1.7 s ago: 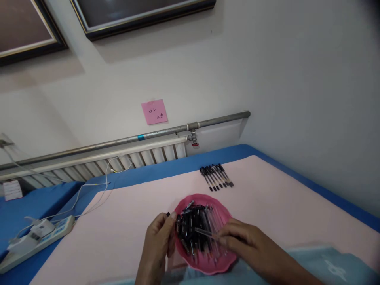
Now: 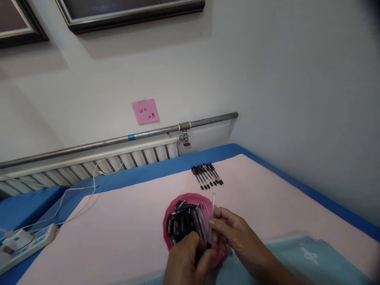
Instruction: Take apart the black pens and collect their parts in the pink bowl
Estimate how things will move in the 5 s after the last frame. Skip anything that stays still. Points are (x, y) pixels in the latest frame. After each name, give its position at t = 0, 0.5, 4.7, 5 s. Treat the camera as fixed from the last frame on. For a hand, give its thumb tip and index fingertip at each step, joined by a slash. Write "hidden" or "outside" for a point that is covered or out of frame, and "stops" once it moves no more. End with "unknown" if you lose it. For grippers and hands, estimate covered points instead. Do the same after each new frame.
black pen with clear barrel: (216, 173) (216, 173) (219, 170) (187, 233)
black pen cap: hidden hidden (215, 162) (171, 212)
left hand: (214, 250)/(207, 259) (213, 241)/(208, 253) (172, 213)/(175, 220) (168, 210)/(177, 212)
right hand: (207, 216)/(212, 224) (208, 216)/(210, 225) (225, 174)/(221, 176) (208, 237)/(197, 236)

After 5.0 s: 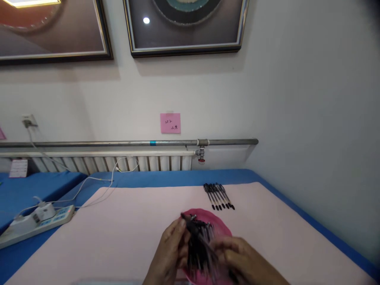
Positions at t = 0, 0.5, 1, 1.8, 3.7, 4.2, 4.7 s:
black pen with clear barrel: (206, 245) (222, 262) (211, 268) (210, 272) (211, 266) (211, 268) (219, 272)
black pen grip tip: hidden (208, 238) (200, 244) (197, 243) (199, 239) (199, 240) hidden
left hand: (187, 218)/(192, 223) (183, 222)/(178, 229) (197, 231)/(200, 234) (194, 228)/(196, 231) (197, 229)/(197, 235) (195, 228)/(196, 234) (177, 216)/(178, 226)
right hand: (223, 256)/(211, 252) (228, 272)/(228, 273) (219, 282)/outside (212, 271)/(212, 284) unknown

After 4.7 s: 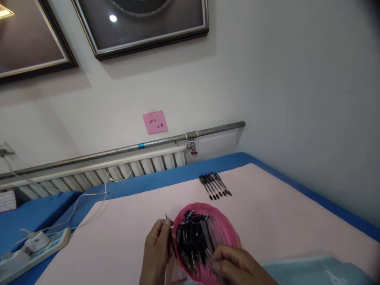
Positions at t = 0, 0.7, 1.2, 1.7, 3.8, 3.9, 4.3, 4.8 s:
black pen with clear barrel: (218, 265) (219, 265) (217, 263) (219, 264) (223, 240) (223, 240) (228, 237) (226, 237)
left hand: (170, 217)/(173, 227) (179, 242)/(172, 257) (192, 279)/outside (187, 247)/(184, 271) (220, 266)/(214, 275) (221, 262)/(216, 279) (208, 238)/(215, 267) (221, 250)/(218, 270)
right hand: (213, 262)/(216, 273) (211, 254)/(214, 267) stops

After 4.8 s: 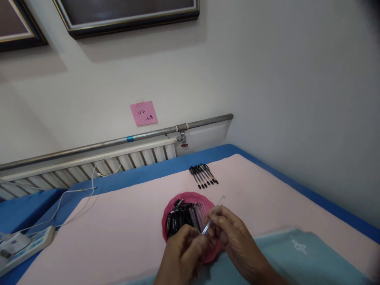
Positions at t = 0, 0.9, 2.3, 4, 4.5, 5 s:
black pen with clear barrel: (211, 220) (204, 225) hidden hidden hidden hidden
black pen with clear barrel: (211, 174) (211, 174) (209, 180) (187, 245) (187, 244) (191, 247)
left hand: (206, 232)/(203, 249) (177, 228)/(177, 233) (171, 210)/(174, 212) (169, 212)/(171, 220) stops
right hand: (210, 214)/(211, 221) (202, 222)/(197, 212) (213, 183)/(208, 183) (193, 250)/(193, 259) (189, 252)/(193, 254) (191, 239)/(189, 251)

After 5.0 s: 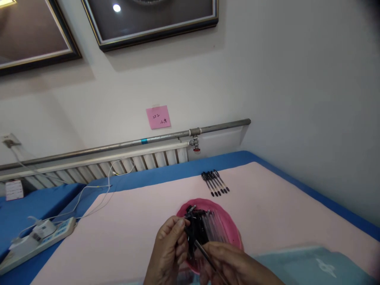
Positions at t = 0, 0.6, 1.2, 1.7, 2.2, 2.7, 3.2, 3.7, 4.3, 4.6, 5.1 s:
black pen with clear barrel: (209, 258) (226, 260) (216, 260) (218, 261) (225, 245) (219, 232) (219, 234) (223, 234) stops
black pen grip tip: (190, 234) (180, 224) (163, 216) hidden hidden hidden hidden hidden hidden hidden hidden
black ink refill: hidden hidden (205, 249) (205, 245) (174, 238) hidden hidden hidden hidden hidden hidden
left hand: (185, 218)/(186, 226) (182, 215)/(181, 218) (166, 210)/(167, 220) (192, 221)/(196, 227) (163, 209)/(164, 221) (214, 244)/(209, 252) (224, 259)/(218, 269) (217, 248)/(217, 270) (218, 239)/(218, 263) (222, 247)/(223, 268) (214, 240)/(223, 267)
right hand: (207, 250)/(204, 262) (219, 248)/(222, 257) (217, 259)/(217, 265) (214, 256)/(216, 263) (226, 244)/(230, 252) (219, 230)/(222, 236) (217, 230)/(221, 238) (222, 225)/(226, 232) (220, 221)/(225, 231) (221, 222)/(225, 232) (224, 220)/(224, 227)

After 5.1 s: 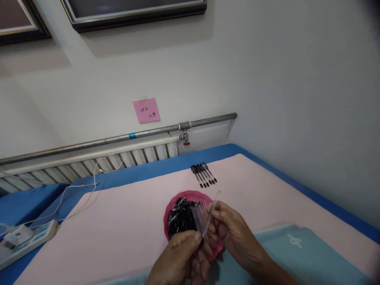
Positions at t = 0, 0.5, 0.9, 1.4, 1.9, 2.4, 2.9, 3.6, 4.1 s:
black pen with clear barrel: (209, 219) (204, 229) hidden hidden hidden hidden hidden hidden hidden
black pen with clear barrel: (210, 173) (210, 173) (210, 173) (210, 171) (190, 212) (203, 233) (192, 239) stops
black pen cap: hidden hidden (204, 165) (204, 166) (175, 196) (158, 207) hidden hidden hidden
left hand: (200, 228)/(209, 252) (185, 217)/(182, 213) (190, 228)/(191, 220) unknown
right hand: (210, 209)/(210, 215) (202, 221)/(198, 213) (223, 190)/(220, 193) (211, 174)/(212, 174) (207, 216)/(200, 215) (218, 244)/(217, 247) (208, 250)/(210, 254) (196, 249)/(196, 246) (194, 234)/(193, 247)

